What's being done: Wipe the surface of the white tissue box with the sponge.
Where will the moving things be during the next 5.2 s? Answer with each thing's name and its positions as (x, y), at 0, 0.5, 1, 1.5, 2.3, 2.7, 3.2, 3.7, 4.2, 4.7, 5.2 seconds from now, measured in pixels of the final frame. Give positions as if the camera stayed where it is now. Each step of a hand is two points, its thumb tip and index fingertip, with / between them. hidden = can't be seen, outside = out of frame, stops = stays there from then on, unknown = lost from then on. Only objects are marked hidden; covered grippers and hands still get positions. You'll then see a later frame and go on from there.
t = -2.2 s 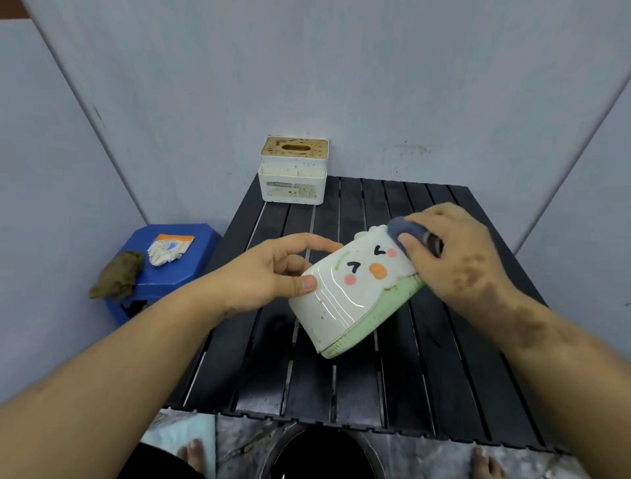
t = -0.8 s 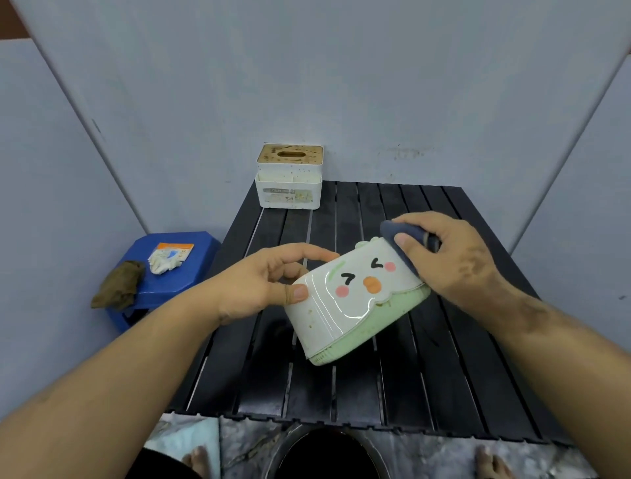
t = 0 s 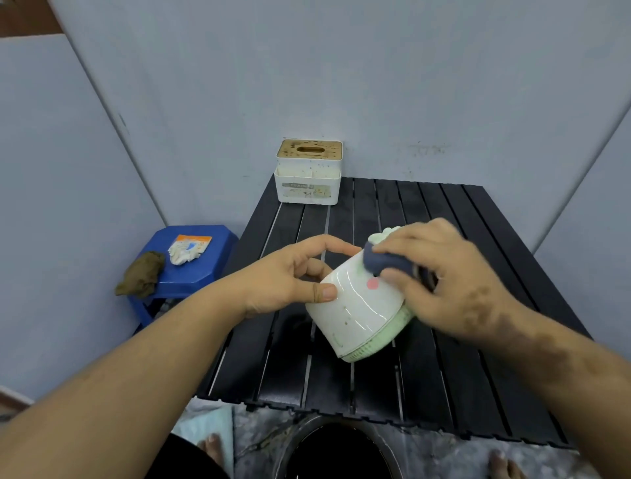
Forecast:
white and green chick-face tissue box: (363, 296) (370, 297) (358, 304) (372, 295) (374, 293) (377, 295) (377, 293) (371, 286) (365, 286) stops
dark blue sponge cloth: (391, 264) (398, 245) (360, 276) (386, 264) (411, 249) (423, 233) (447, 247) (450, 258) (439, 256) (439, 245) (431, 246)
left hand: (338, 293)/(355, 253) (341, 296)/(360, 254) (345, 297)/(358, 254) (348, 294)/(364, 253) (341, 294)/(360, 252) (340, 292)/(358, 254) (339, 291)/(355, 256) (333, 274)/(348, 237) (344, 288)/(359, 245) (349, 294)/(366, 248) (349, 294)/(368, 250)
right hand: (386, 273)/(375, 249) (397, 250)/(383, 230) (366, 286)/(345, 265) (390, 279)/(370, 253) (413, 262)/(397, 241) (420, 241)/(409, 215) (439, 253)/(429, 229) (444, 267)/(439, 241) (430, 256)/(419, 252) (425, 243)/(420, 241) (418, 243)/(410, 239)

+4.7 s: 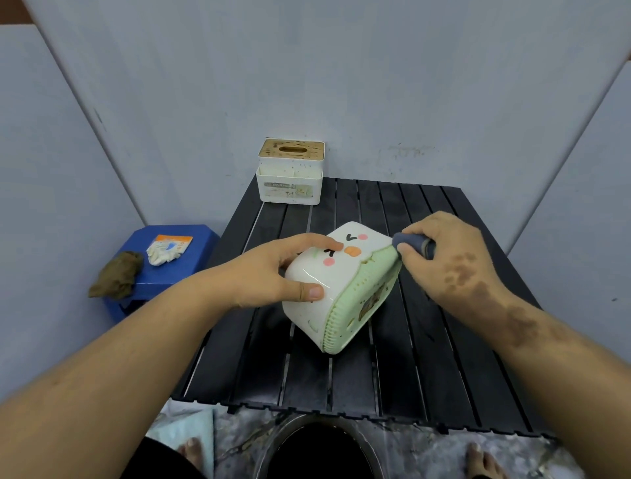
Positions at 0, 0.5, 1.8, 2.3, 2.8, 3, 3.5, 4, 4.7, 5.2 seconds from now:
dark blue sponge cloth: (413, 243) (405, 244) (388, 276) (401, 282) (402, 266) (426, 245) (415, 255) (426, 246) (363, 331) (409, 264)
left hand: (326, 292)/(342, 246) (326, 291)/(345, 248) (336, 303)/(361, 253) (338, 306)/(365, 256) (341, 302)/(368, 254) (343, 304)/(369, 252) (337, 303)/(364, 255) (341, 308)/(368, 255) (341, 303)/(368, 252) (337, 297)/(363, 248)
right hand: (400, 242)/(395, 240) (393, 242)/(386, 238) (374, 275)/(369, 271) (384, 280)/(384, 291) (389, 266)/(389, 261) (412, 247)/(410, 232) (402, 253)/(394, 251) (418, 246)/(410, 246) (358, 337)/(350, 328) (394, 264)/(389, 253)

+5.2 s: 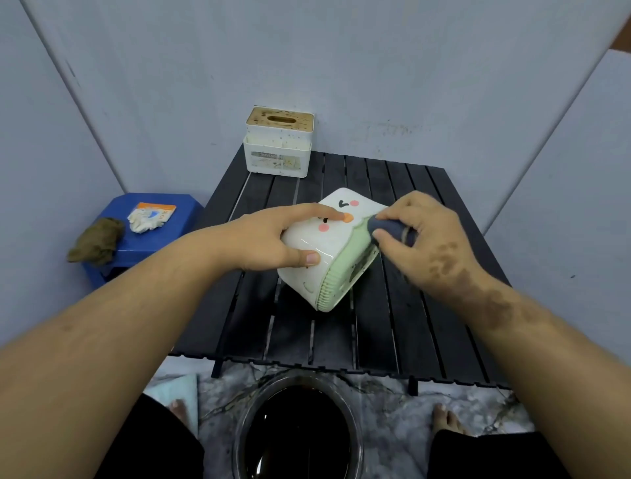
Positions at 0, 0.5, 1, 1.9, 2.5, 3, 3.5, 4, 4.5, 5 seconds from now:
white and green chick-face tissue box: (332, 248) (326, 245) (330, 240) (330, 246) (347, 244) (340, 241) (337, 246) stops
dark blue sponge cloth: (390, 230) (357, 256) (338, 283) (404, 242) (423, 232) (419, 217) (430, 228) (412, 226) (390, 250) (367, 271)
left hand: (322, 259)/(348, 214) (317, 260)/(342, 215) (318, 259)/(344, 215) (313, 228)/(329, 203) (336, 209)/(331, 220) (311, 234)/(326, 206) (308, 236)/(316, 216) (311, 231)/(325, 197) stops
right hand: (376, 230)/(373, 220) (343, 258)/(337, 250) (331, 281)/(328, 284) (396, 226)/(389, 220) (413, 217)/(409, 204) (407, 204)/(400, 186) (410, 206)/(419, 189) (390, 226)/(386, 214) (368, 251)/(367, 247) (351, 270)/(355, 273)

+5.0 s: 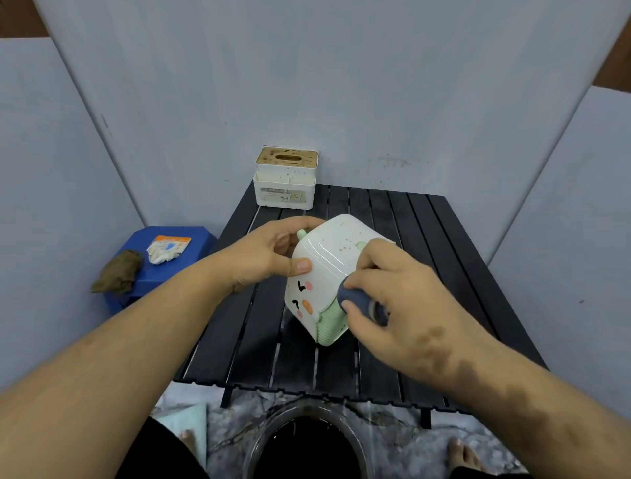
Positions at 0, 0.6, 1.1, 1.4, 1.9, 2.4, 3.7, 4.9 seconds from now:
white and green chick-face tissue box: (333, 276) (337, 279) (342, 280) (342, 280) (337, 277) (333, 279) (333, 283) (343, 285)
dark blue sponge cloth: (361, 301) (418, 273) (429, 277) (425, 279) (367, 302) (371, 280) (364, 293) (388, 260)
left hand: (313, 267)/(329, 231) (309, 268)/(328, 234) (315, 270)/(334, 235) (313, 270)/(333, 235) (322, 270)/(341, 236) (321, 273)/(340, 237) (326, 277)/(348, 241) (323, 282)/(346, 244)
right hand: (346, 300)/(350, 303) (403, 249)/(400, 245) (412, 256)/(406, 255) (407, 254)/(404, 255) (352, 301)/(349, 297) (361, 279)/(343, 255) (354, 292)/(345, 271) (366, 267)/(377, 222)

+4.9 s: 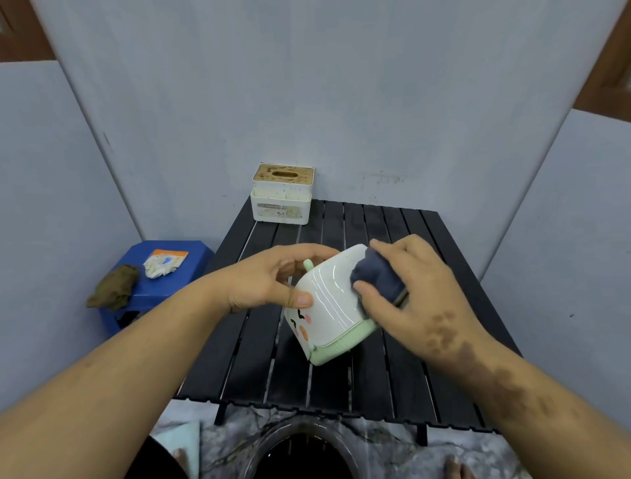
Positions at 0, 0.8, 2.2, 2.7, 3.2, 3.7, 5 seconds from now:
white and green chick-face tissue box: (335, 301) (339, 306) (343, 316) (327, 307) (333, 295) (327, 297) (300, 305)
dark blue sponge cloth: (378, 278) (375, 277) (375, 264) (357, 303) (349, 320) (395, 278) (323, 325)
left hand: (316, 299)/(339, 261) (321, 303)/(343, 261) (320, 314)/(346, 266) (316, 307)/(339, 261) (310, 295)/(331, 254) (315, 263)/(321, 254) (275, 311)/(291, 278)
right hand: (357, 284)/(368, 241) (367, 277)/(367, 239) (354, 262)/(359, 232) (338, 311)/(335, 270) (333, 327)/(338, 281) (382, 276)/(383, 247) (308, 330)/(309, 287)

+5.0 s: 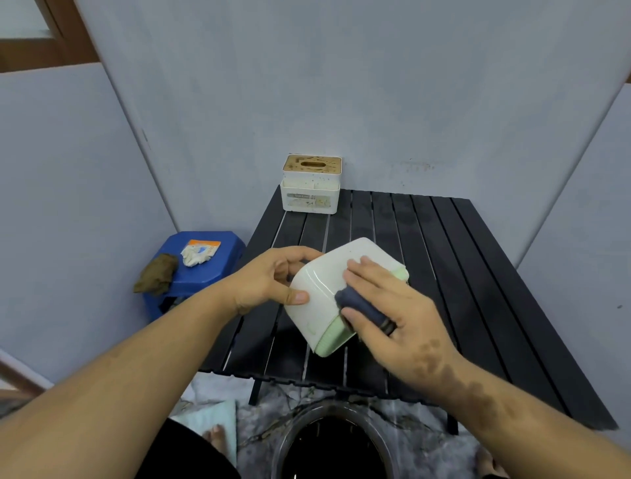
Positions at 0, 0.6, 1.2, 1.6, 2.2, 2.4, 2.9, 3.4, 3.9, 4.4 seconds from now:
white and green chick-face tissue box: (337, 289) (343, 291) (352, 293) (343, 301) (342, 301) (353, 303) (344, 304) (355, 284) stops
dark blue sponge cloth: (363, 307) (397, 270) (391, 251) (351, 280) (358, 284) (393, 258) (392, 288) (356, 317) (376, 301) (359, 321)
left hand: (314, 294)/(327, 264) (341, 256)/(342, 260) (360, 247)/(349, 264) (332, 254)/(342, 263) (337, 252)/(343, 265) (331, 258)/(337, 269) (327, 283)/(342, 259) (328, 284)/(338, 258) (330, 279)/(337, 255) (333, 281)/(340, 255)
right hand: (347, 311)/(348, 271) (381, 272)/(384, 235) (369, 261)/(372, 225) (342, 296)/(346, 261) (345, 299)/(346, 264) (375, 261)/(371, 244) (373, 297)/(376, 267) (345, 334)/(346, 302) (360, 311)/(369, 282) (351, 327)/(355, 306)

